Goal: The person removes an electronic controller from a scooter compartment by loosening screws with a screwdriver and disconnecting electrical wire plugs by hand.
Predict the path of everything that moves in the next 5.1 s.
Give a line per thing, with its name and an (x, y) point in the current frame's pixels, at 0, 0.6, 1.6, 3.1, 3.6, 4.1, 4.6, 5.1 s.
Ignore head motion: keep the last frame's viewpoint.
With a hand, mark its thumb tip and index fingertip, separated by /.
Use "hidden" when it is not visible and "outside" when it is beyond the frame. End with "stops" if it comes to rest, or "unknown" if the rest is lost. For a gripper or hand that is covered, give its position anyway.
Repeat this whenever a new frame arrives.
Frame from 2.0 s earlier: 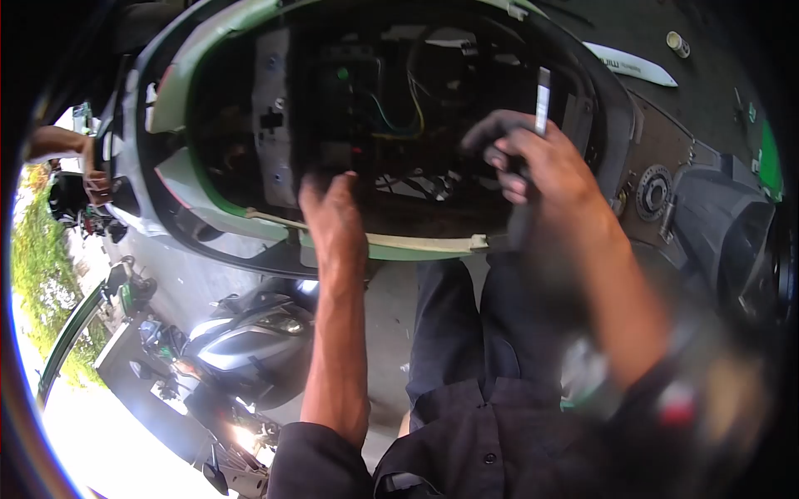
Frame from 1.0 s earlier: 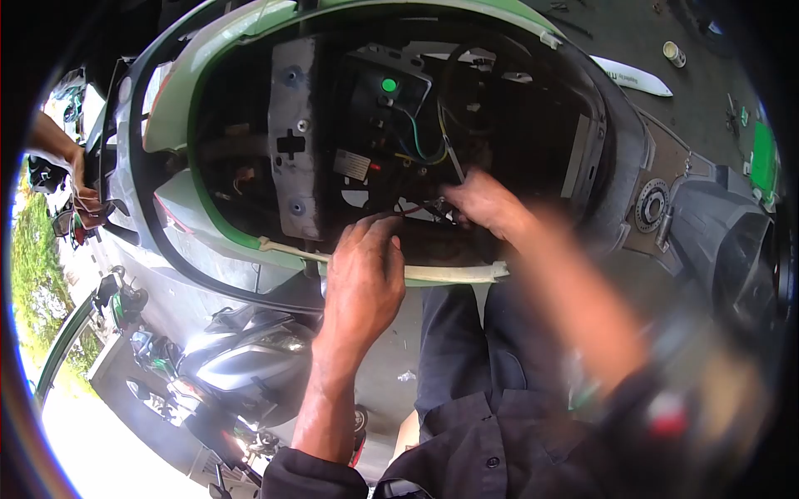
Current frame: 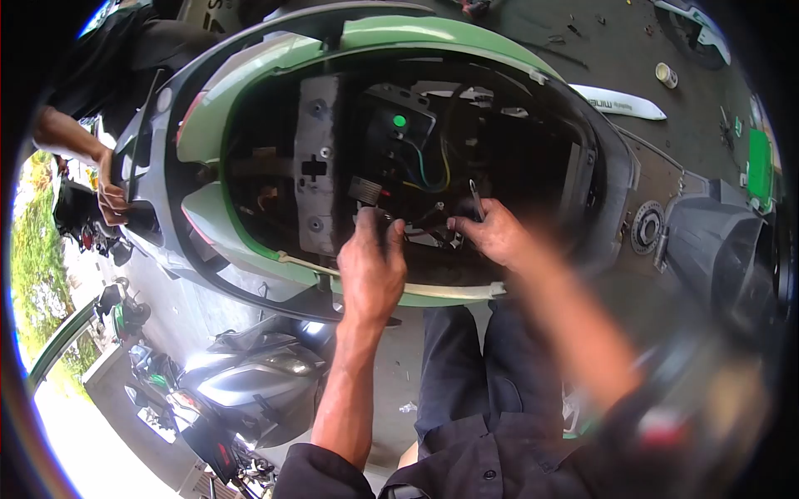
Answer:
black-handled socket screwdriver: (482, 216) (494, 229) (531, 208) (494, 218) (454, 197) (475, 213) (478, 211) (457, 210)
thin red wire: (422, 226) (405, 235) (381, 236) (397, 233) (393, 235) (413, 229) hidden hidden
dark cable with ring terminal: hidden hidden (434, 217) (434, 217) (430, 219) (426, 221) (425, 222) (408, 215)
left hand: (398, 218)/(383, 219) (369, 250)/(361, 245) (358, 234)/(350, 236) (366, 238)/(359, 242) (365, 239)/(357, 234) (381, 215)/(362, 212) (400, 238)/(384, 214) (408, 232)/(408, 219)
right hand: (449, 222)/(456, 227) (470, 233)/(476, 228) (523, 208)/(524, 203) (474, 227)/(470, 217) (422, 220)/(432, 225) (437, 208)/(444, 213) (434, 207)/(439, 206) (417, 210)/(421, 208)

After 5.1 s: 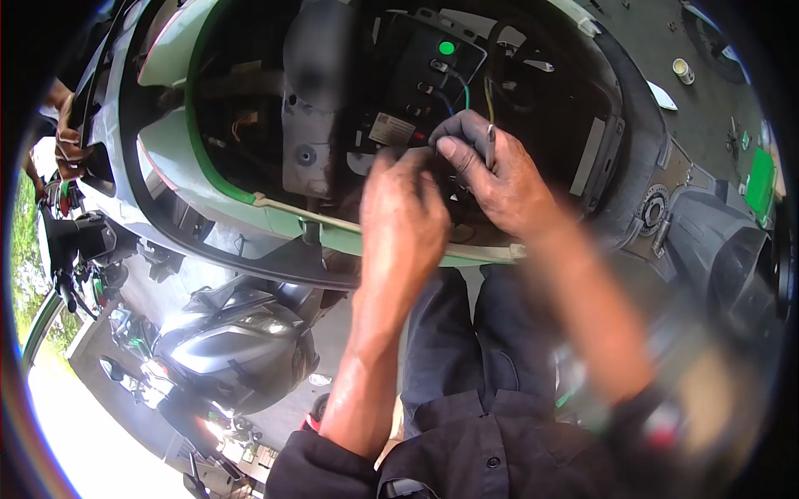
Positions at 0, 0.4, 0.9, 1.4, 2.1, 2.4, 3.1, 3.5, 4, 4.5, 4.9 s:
black-handled socket screwdriver: (491, 152) (520, 143) (500, 128) (576, 90) (577, 95) (572, 125) (568, 139) (570, 155) (558, 162) (512, 155) (684, 249)
black electronic controller: (422, 85) (422, 85) (422, 85) (464, 73) (461, 43) (462, 75) (474, 98) (482, 97) (482, 114) (449, 95) (445, 91)
dark cable with ring terminal: (432, 150) (419, 148) (385, 132) (386, 127) (391, 140) (379, 116) (379, 122) (390, 123) (403, 123) (389, 104) hidden
left hand: (425, 173)/(425, 157) (425, 160)/(420, 156) (395, 154)/(388, 147) (387, 150)/(384, 145) (398, 153)/(413, 145) (392, 133)/(393, 131) (386, 142)/(382, 140) (395, 138)/(378, 129) (409, 132)/(396, 131) (393, 117)/(371, 111) (382, 119)/(364, 105)
right hand: (441, 145)/(443, 145) (460, 121)/(458, 131) (451, 126)/(477, 110) (517, 73)/(552, 82) (548, 41)/(532, 83) (545, 83)/(535, 123) (546, 98)/(517, 120) (550, 116)/(529, 138) (539, 129)/(524, 146) (492, 148)/(491, 144) (687, 216)/(680, 210)

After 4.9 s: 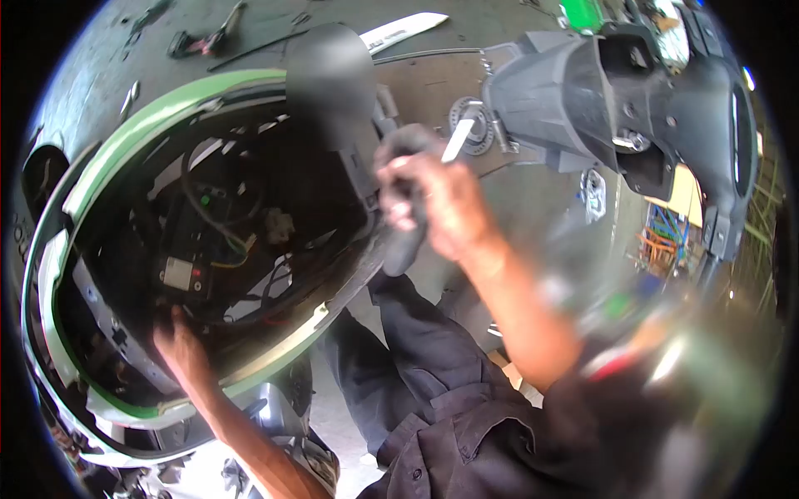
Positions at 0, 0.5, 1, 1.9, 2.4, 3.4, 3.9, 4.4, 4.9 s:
black-handled socket screwdriver: (427, 193) (398, 233) hidden hidden hidden hidden hidden hidden hidden
gray-handled screwdriver: hidden hidden hidden (188, 279) (143, 300) (137, 323) (122, 324) (132, 340) (147, 316)
right hand: (398, 163)/(387, 165) (384, 231)/(382, 235) (416, 252)/(405, 256) (224, 290)/(181, 252) (165, 307)/(138, 278) (147, 319)/(115, 299) (130, 327)/(110, 298) (151, 342)/(118, 319) (171, 326)/(137, 279)

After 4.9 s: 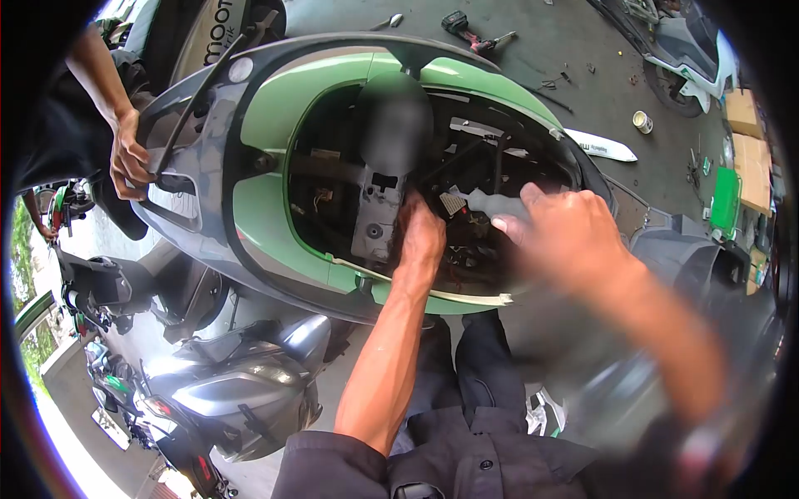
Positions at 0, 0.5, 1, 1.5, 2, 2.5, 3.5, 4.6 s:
left hand: (426, 211)/(415, 181) (434, 198)/(419, 175) (428, 205)/(415, 174) (435, 192)/(424, 173) (428, 195)/(418, 173) (427, 202)/(413, 166) stops
right hand: (523, 231)/(523, 187) (519, 224)/(530, 195) (525, 243)/(522, 199) (526, 227)/(543, 205) (512, 233)/(535, 231) (543, 242)/(537, 205) (536, 236)/(532, 196) (529, 223)/(537, 188)

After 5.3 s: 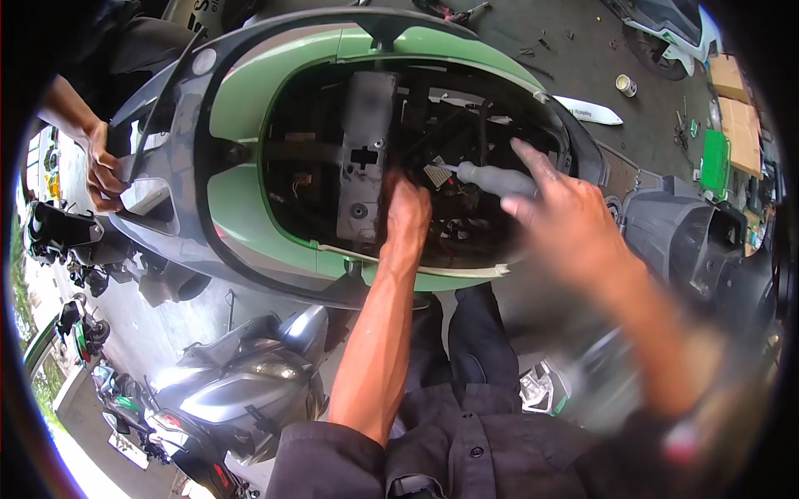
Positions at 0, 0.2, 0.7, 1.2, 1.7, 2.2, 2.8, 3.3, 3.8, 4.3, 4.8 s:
gray-handled screwdriver: (493, 180) (491, 181) (489, 174) (478, 179) (467, 169) (476, 172) (549, 274) (573, 315) (519, 265) hidden hidden
left hand: (414, 180)/(402, 155) (411, 178)/(399, 153) (415, 173)/(403, 150) (414, 171)/(395, 159) (413, 163)/(399, 172) (412, 163)/(402, 171) (390, 177)/(394, 177) (382, 157)/(370, 153) (425, 165)/(409, 177) (397, 167)/(385, 176) (429, 205)/(395, 185)
right hand: (511, 194)/(528, 166) (516, 202)/(528, 171) (506, 182)/(523, 145) (498, 205)/(500, 162) (477, 191)/(473, 151) (474, 192)/(473, 162) (483, 213)/(492, 225) (565, 322)/(564, 311) (517, 277)/(516, 263) (519, 268)/(517, 254) (521, 318)/(523, 306)

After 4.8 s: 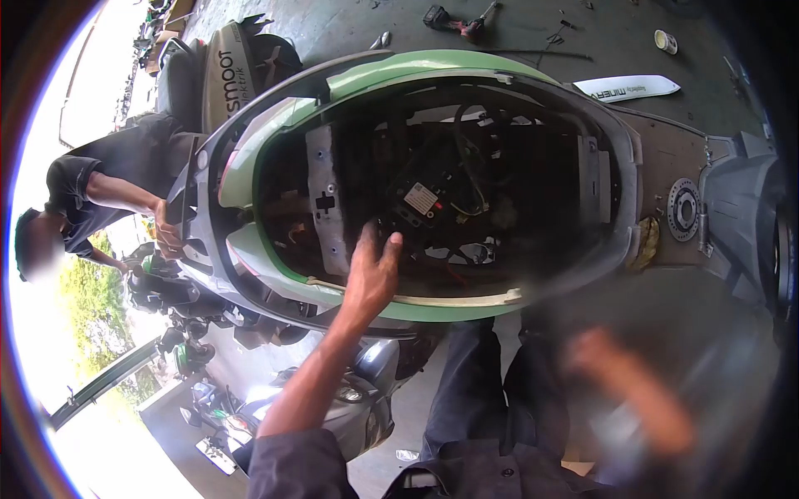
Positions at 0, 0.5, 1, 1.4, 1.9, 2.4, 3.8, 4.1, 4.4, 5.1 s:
black-handled socket screwdriver: hidden (489, 246) (457, 223) (399, 249) (380, 299) (443, 224) (449, 225) (452, 224) (452, 223) (491, 224)
brownish cable with ring terminal: hidden (406, 255) (419, 230) (397, 228) (368, 241) (389, 291) (390, 293) (391, 295) (389, 293) (403, 296)
left hand: (395, 234)/(373, 221) (391, 271)/(385, 255) (420, 272)/(411, 252) (406, 254)/(409, 231) (415, 234)/(400, 225) (416, 236)/(410, 231) (417, 239)/(420, 234) stops
right hand: (565, 351)/(567, 336) (481, 271)/(484, 264) (440, 241)/(446, 245) (386, 266)/(394, 253) (378, 302)/(383, 279) (427, 234)/(432, 223) (422, 233)/(427, 223) (424, 230)/(426, 222) (425, 233)/(430, 229) (470, 221)/(471, 228)

